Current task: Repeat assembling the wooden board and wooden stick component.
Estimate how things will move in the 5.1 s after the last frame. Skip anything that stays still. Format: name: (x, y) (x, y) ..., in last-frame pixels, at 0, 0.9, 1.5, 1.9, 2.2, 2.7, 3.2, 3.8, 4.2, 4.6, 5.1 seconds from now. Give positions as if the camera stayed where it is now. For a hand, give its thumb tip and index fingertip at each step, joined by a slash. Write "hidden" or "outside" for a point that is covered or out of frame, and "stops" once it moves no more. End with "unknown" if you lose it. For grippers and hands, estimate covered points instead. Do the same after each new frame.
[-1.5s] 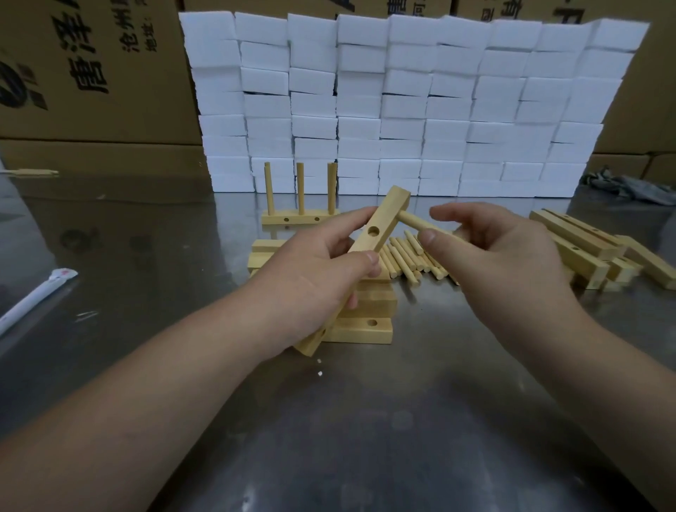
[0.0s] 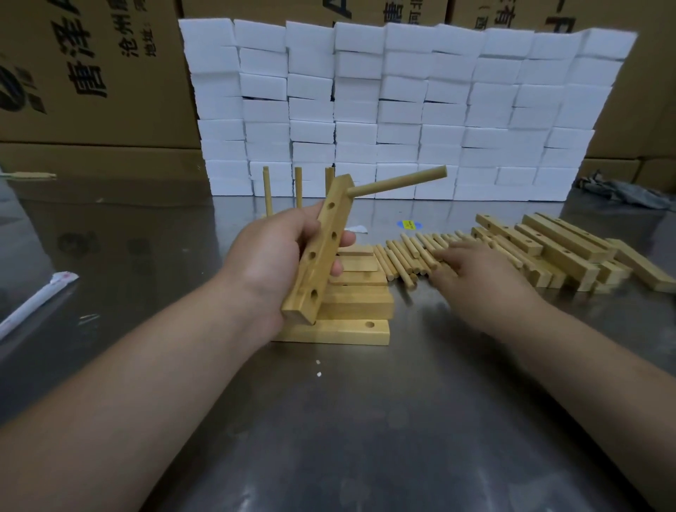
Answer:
wooden board with holes: (320, 249) (322, 250) (318, 241) (322, 227) (332, 233) (335, 237) (337, 240) (343, 238) (349, 236) (350, 233) (345, 226)
wooden stick: (398, 182) (394, 182) (378, 175) (392, 160) (406, 174) (410, 183) (411, 190) (421, 194) (432, 196) (435, 200) (422, 189)
wooden stick: hidden hidden hidden (411, 223) (390, 241) (398, 233) (400, 247) (403, 248) (406, 250) (404, 251) (403, 240)
left hand: (315, 218)/(344, 202) (317, 235)/(347, 216) (316, 225)/(338, 217) (314, 212)/(330, 196) (327, 218)/(339, 200) (332, 221)/(342, 201) (333, 222)/(342, 199) (340, 227)/(354, 196) (349, 226)/(363, 191) (349, 228)/(366, 191) (342, 226)/(357, 190)
right hand: (431, 263)/(429, 242) (433, 276)/(444, 287) (464, 250)/(469, 260) (464, 208)/(441, 210) (433, 224)/(420, 234) (440, 218)/(419, 227) (399, 248)/(387, 235) (402, 253)/(386, 231) (402, 252)/(383, 240) (395, 252)/(387, 251) (420, 210)/(401, 217)

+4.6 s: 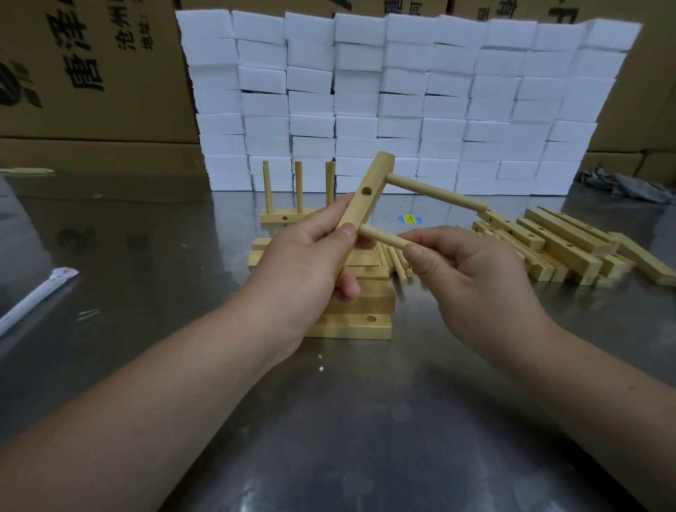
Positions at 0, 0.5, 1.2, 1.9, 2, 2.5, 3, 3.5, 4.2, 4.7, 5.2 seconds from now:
wooden board with holes: (352, 227) (346, 220) (322, 224) (318, 218) (313, 213) (313, 210) (320, 210) (336, 211) (316, 209) (323, 193) (347, 208)
wooden stick: (437, 193) (424, 182) (377, 174) (371, 167) (365, 161) (361, 153) (375, 155) (401, 169) (371, 155) (382, 134) (416, 158)
wooden stick: (407, 245) (406, 233) (380, 212) (374, 206) (368, 197) (363, 185) (375, 193) (394, 210) (372, 191) (382, 183) (408, 205)
wooden stick: hidden hidden hidden hidden (428, 251) (412, 221) (372, 253) (381, 265) (389, 233) (407, 235) (381, 281)
left hand: (351, 222)/(368, 184) (343, 220)/(358, 183) (323, 220)/(343, 222) (318, 209)/(329, 199) (310, 203)/(322, 193) (311, 205)/(331, 208) (313, 204)/(332, 195) (326, 208)/(338, 188) (316, 210)/(337, 201) (320, 203)/(337, 186) (341, 216)/(357, 198)
right hand: (397, 245)/(389, 245) (423, 203)/(404, 210) (388, 280)/(379, 262) (432, 253)/(414, 245) (439, 236)/(427, 225) (433, 214)/(431, 217) (393, 252)/(376, 236) (364, 276)/(357, 269) (401, 244)/(407, 228) (395, 235)/(367, 221) (361, 284)/(346, 269)

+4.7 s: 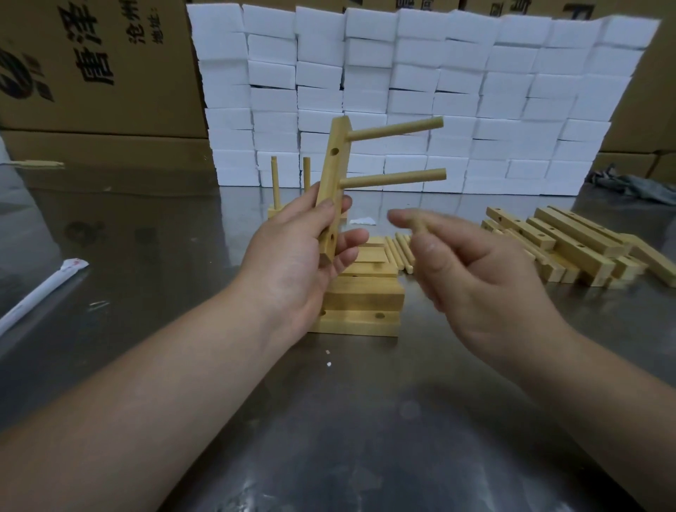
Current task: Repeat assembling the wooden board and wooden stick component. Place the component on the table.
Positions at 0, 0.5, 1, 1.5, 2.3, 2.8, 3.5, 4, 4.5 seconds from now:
wooden board with holes: (334, 188) (358, 203) (370, 205) (372, 211) (374, 205) (337, 191) (380, 238) (393, 226) (373, 140)
wooden stick: (395, 129) (429, 154) (451, 172) (455, 176) (463, 180) (416, 148) (472, 155) (474, 164) (440, 71)
wooden stick: (393, 178) (420, 202) (433, 224) (435, 225) (439, 234) (400, 190) (393, 168) (405, 166) (375, 72)
wooden stick: (420, 230) (393, 277) (405, 279) (405, 282) (386, 279) (385, 245) (312, 176) (340, 163) (312, 68)
left hand: (330, 198)/(347, 181) (351, 211)/(368, 193) (359, 218)/(370, 191) (357, 221)/(378, 195) (375, 222)/(393, 183) (336, 200)/(344, 187) (350, 226)/(366, 238) (342, 220)/(327, 190) (316, 137)/(310, 124)
right hand: (409, 231)/(380, 216) (371, 280)/(357, 264) (374, 277)/(389, 284) (377, 278)/(354, 264) (368, 269)/(355, 278) (412, 227)/(374, 245) (455, 202)/(434, 198) (461, 207)/(442, 210) (466, 207)/(461, 199)

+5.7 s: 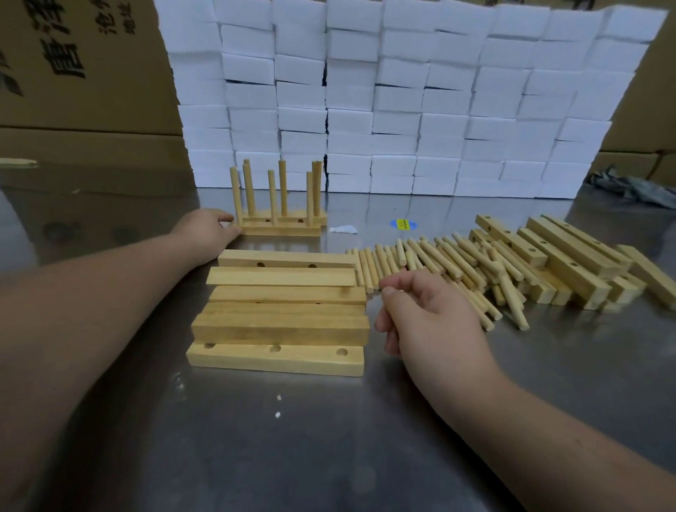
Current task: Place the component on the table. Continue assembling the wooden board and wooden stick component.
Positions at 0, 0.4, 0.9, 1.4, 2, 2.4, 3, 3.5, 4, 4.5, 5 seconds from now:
wooden board with holes: (275, 229) (268, 234) (259, 223) (267, 220) (253, 233) stops
wooden stick: (237, 195) (239, 194) (242, 191) (248, 188) (242, 190) stops
wooden board with holes: (280, 324) (280, 324) (280, 324) (280, 324) (280, 324) (280, 324) (280, 324) (282, 323) (292, 309) (269, 264) (270, 237)
wooden stick: hidden hidden hidden hidden hidden hidden hidden (481, 217) (410, 244) (361, 254) (357, 255)
left hand: (239, 221)/(231, 215) (248, 223)/(238, 223) (254, 222)/(241, 233) (256, 217)/(246, 214) (229, 211)/(238, 222) (213, 203)/(226, 208) (255, 269)/(263, 235) (278, 305)/(290, 279) (292, 318)/(302, 293) (292, 291)/(267, 238) (255, 241)/(276, 204)
right hand: (382, 286)/(369, 285) (368, 285)/(355, 293) (370, 288)/(355, 297) (364, 287)/(349, 292) (413, 267)/(398, 271) (449, 276)/(439, 263) (465, 281)/(444, 265) (531, 211)/(513, 192) (466, 222)/(443, 230) (382, 258)/(396, 274) (380, 270)/(389, 283)

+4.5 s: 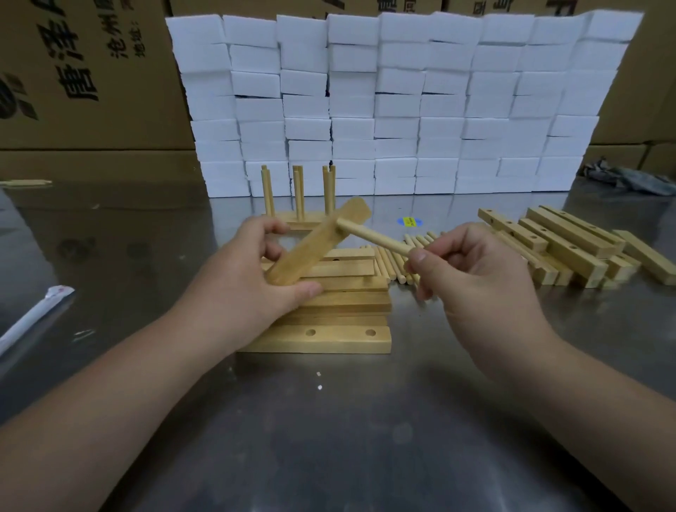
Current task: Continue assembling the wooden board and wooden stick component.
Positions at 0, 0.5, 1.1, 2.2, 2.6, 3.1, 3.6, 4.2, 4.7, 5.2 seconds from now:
wooden board with holes: (303, 255) (305, 231) (317, 258) (304, 311) (301, 315) (325, 273) (320, 268) (291, 253) (283, 251) (297, 256)
wooden stick: (386, 242) (383, 242) (400, 224) (401, 274) (397, 275) (410, 248) (416, 228) (346, 167) (344, 182) (365, 196)
wooden stick: hidden hidden hidden hidden hidden hidden hidden hidden (420, 216) (360, 256)
left hand: (324, 279)/(300, 233) (290, 235)/(309, 202) (311, 257)/(334, 209) (331, 271)/(358, 218) (333, 279)/(359, 219) (340, 273)/(353, 232) (325, 254)/(348, 266) (287, 226)/(311, 242) (279, 230)/(302, 236) (298, 236)/(319, 235)
right hand: (404, 244)/(418, 257) (404, 253)/(413, 264) (424, 237)/(415, 230) (382, 276)/(375, 255) (382, 267)/(370, 289) (415, 226)/(391, 263) (464, 197)/(408, 231) (407, 282)/(430, 283) (455, 219)/(448, 225) (401, 261)/(395, 272)

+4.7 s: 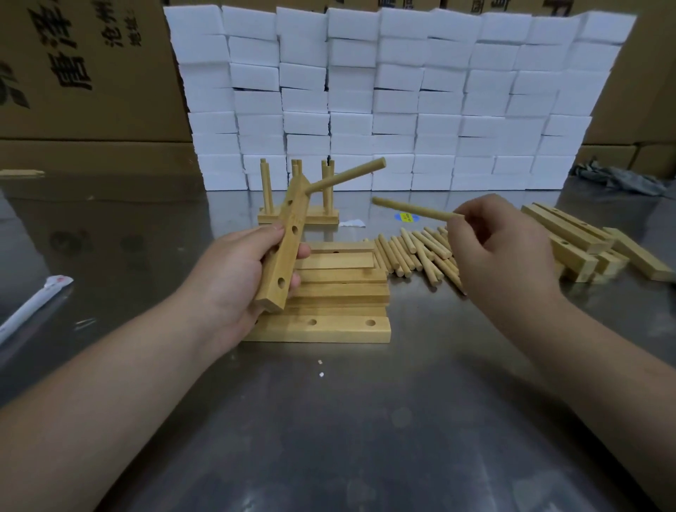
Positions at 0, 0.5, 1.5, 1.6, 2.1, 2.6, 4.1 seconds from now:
wooden board with holes: (285, 243) (299, 247) (318, 258) (318, 258) (322, 250) (265, 230) (268, 227)
wooden stick: (346, 175) (367, 189) (392, 212) (393, 211) (403, 216) (311, 166) (306, 170)
wooden stick: (419, 210) (362, 248) (378, 264) (377, 264) (374, 268) (317, 202) (314, 196)
left hand: (282, 221)/(303, 228) (300, 228)/(321, 227) (322, 240)/(343, 219) (319, 235)/(344, 218) (314, 231)/(338, 203) (257, 213)/(279, 215) (265, 219)/(289, 216)
right hand: (454, 213)/(447, 219) (402, 252)/(396, 263) (372, 270)/(358, 252) (375, 268)/(360, 251) (375, 264)/(367, 296) (438, 250)/(433, 241) (411, 243)/(410, 254)

